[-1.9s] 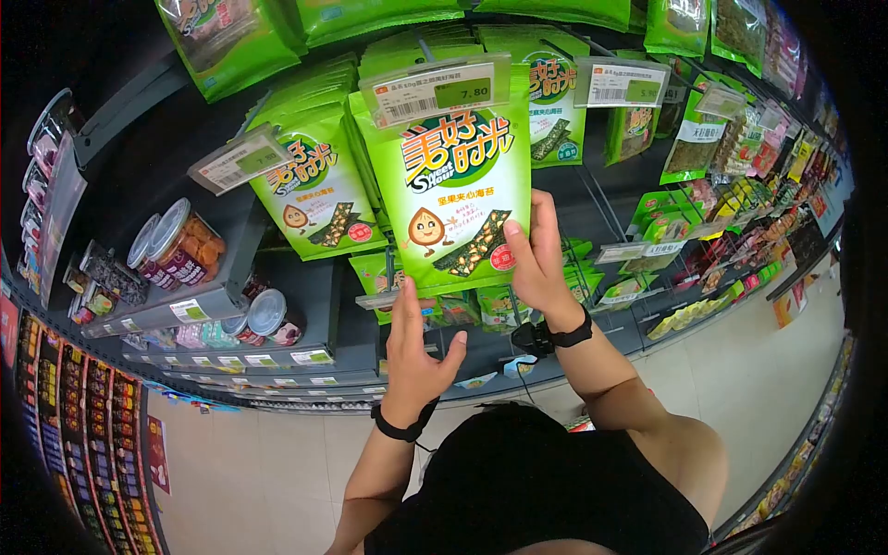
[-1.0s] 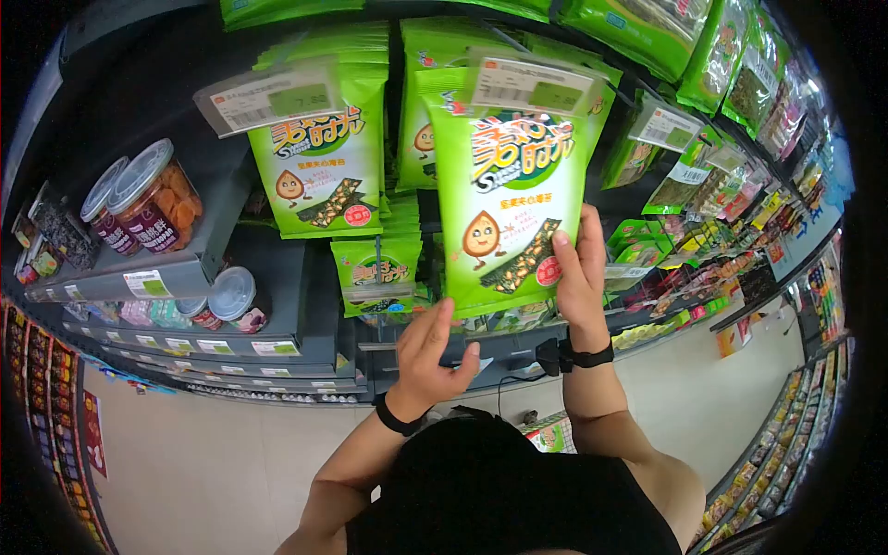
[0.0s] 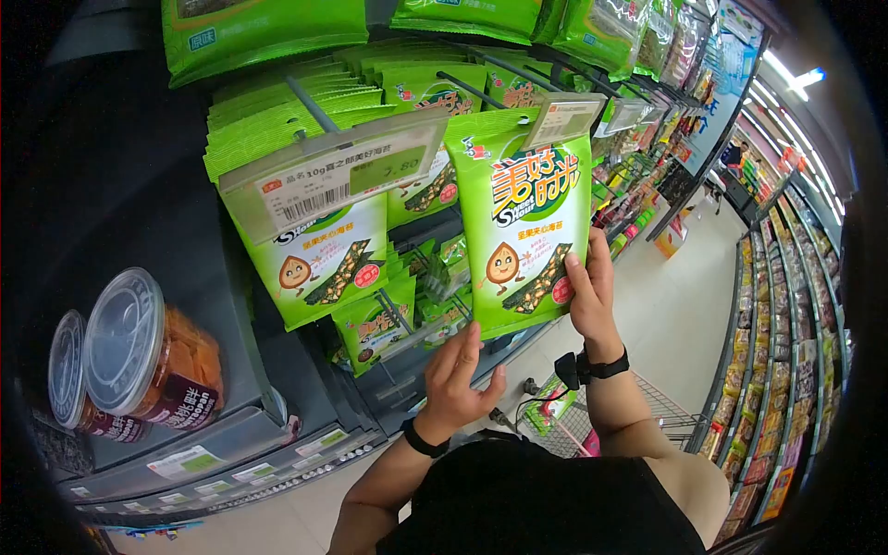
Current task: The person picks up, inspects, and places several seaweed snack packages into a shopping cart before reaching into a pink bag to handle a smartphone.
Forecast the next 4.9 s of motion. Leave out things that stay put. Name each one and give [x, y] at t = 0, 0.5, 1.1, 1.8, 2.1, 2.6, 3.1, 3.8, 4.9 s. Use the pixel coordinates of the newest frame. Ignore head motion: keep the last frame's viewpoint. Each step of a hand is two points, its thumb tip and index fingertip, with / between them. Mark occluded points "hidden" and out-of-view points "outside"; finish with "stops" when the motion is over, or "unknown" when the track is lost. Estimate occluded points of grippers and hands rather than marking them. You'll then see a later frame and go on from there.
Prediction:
green seaweed snack package: [524, 225] [501, 206] [433, 152] [431, 165] stops
green seaweed snack package: [549, 407] [549, 407] [549, 407] [549, 407] [549, 407] [551, 401] [555, 394] [614, 391] [581, 378]
left hand: [498, 367]/[473, 321] [494, 364]/[467, 312] [521, 429]/[530, 396] [588, 450]/[601, 431] [624, 440]/[632, 425] [619, 432]/[619, 421] [622, 434]/[623, 424] [614, 428]/[618, 414] [602, 440]/[616, 415]
right hand: [568, 254]/[563, 232] [544, 225]/[538, 208] [496, 207]/[512, 183] [616, 344]/[615, 344] [628, 353]/[624, 354] [553, 416]/[550, 421] [553, 405]/[549, 409] [626, 398]/[616, 398] [573, 370]/[537, 392]

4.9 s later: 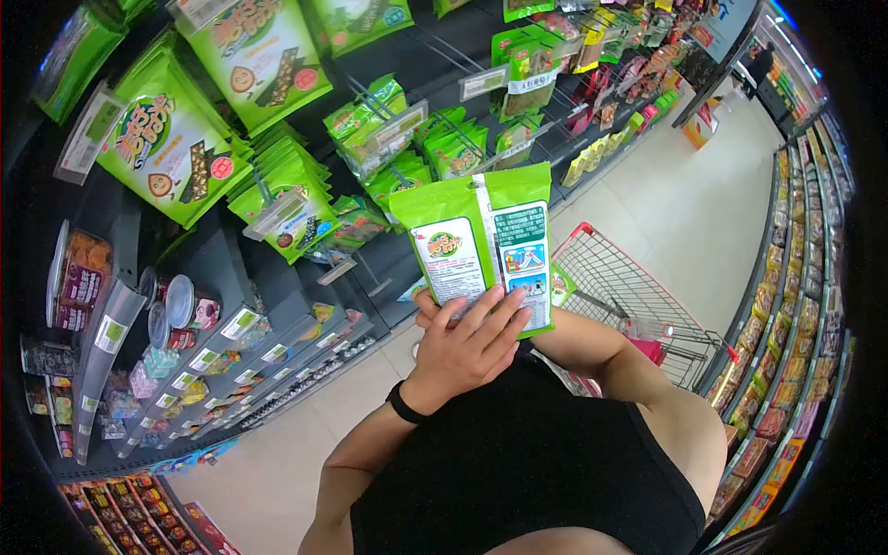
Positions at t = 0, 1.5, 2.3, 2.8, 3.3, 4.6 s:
green seaweed snack package: [479, 253] [350, 195] [313, 63] [314, 62] [289, 56] [269, 65]
left hand: [513, 343]/[526, 310] [366, 341]/[337, 294] [329, 341]/[320, 327] [333, 338]/[327, 324] [338, 337]/[332, 325] [551, 330]/[560, 318]
right hand: [475, 243]/[427, 268] [389, 169]/[376, 177] [351, 56]/[347, 58] [352, 39]/[350, 52] [325, 31]/[336, 39] [583, 264]/[586, 265]

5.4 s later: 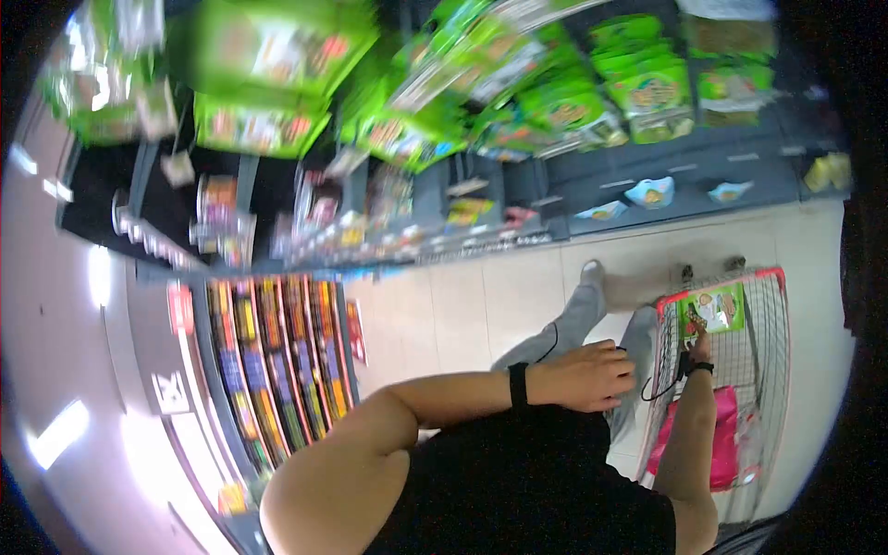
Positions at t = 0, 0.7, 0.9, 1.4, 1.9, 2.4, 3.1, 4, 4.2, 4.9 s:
green seaweed snack package: [712, 312] [726, 305] [717, 309] [791, 372] [522, 251] [302, 81] [301, 60] [290, 41] stops
left hand: [614, 406]/[624, 387] [559, 372]/[567, 350] [527, 346]/[528, 323] [465, 326]/[475, 308] [466, 336]/[477, 325] [449, 300]/[458, 285] [449, 284]/[461, 268] [458, 303]/[470, 289] [473, 326]/[484, 318] [546, 477]/[561, 477]
right hand: [699, 329]/[695, 325] [698, 301]/[695, 306] [691, 279]/[688, 285] [756, 375]/[760, 381] [529, 314]/[524, 339] [317, 126]/[334, 139] [304, 78]/[325, 95] [487, 146]/[495, 144] [618, 330]/[626, 331] [686, 457]/[686, 455]

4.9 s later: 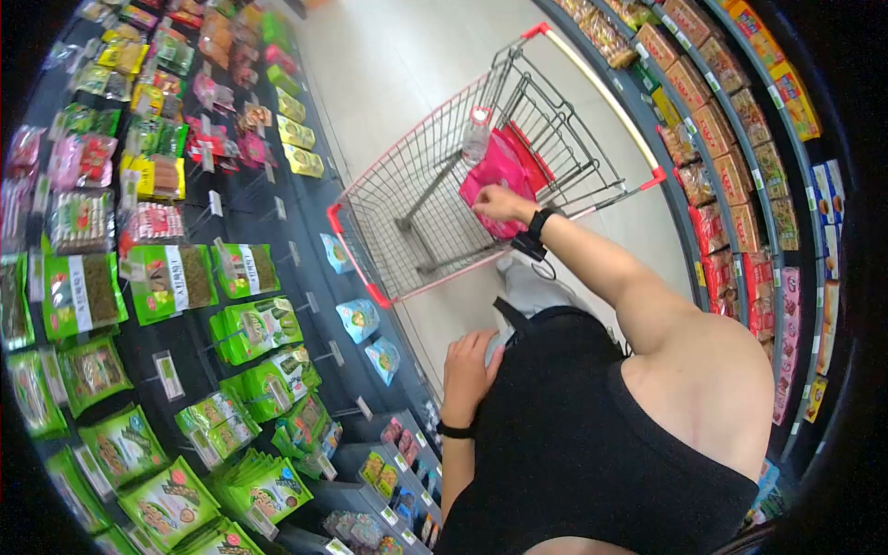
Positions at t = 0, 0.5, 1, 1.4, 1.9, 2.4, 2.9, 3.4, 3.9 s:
left hand: [502, 349]/[494, 333] [513, 279]/[504, 261] [487, 285]/[470, 263] [485, 273]/[471, 263] [483, 270]/[476, 265] [482, 265]/[476, 264] stops
right hand: [473, 209]/[480, 208] [508, 198]/[514, 184] [498, 204]/[504, 193] [501, 188]/[501, 180] [499, 184]/[498, 176] [504, 180]/[505, 181] [501, 177]/[501, 179] [511, 182]/[513, 176] [507, 183]/[508, 179]

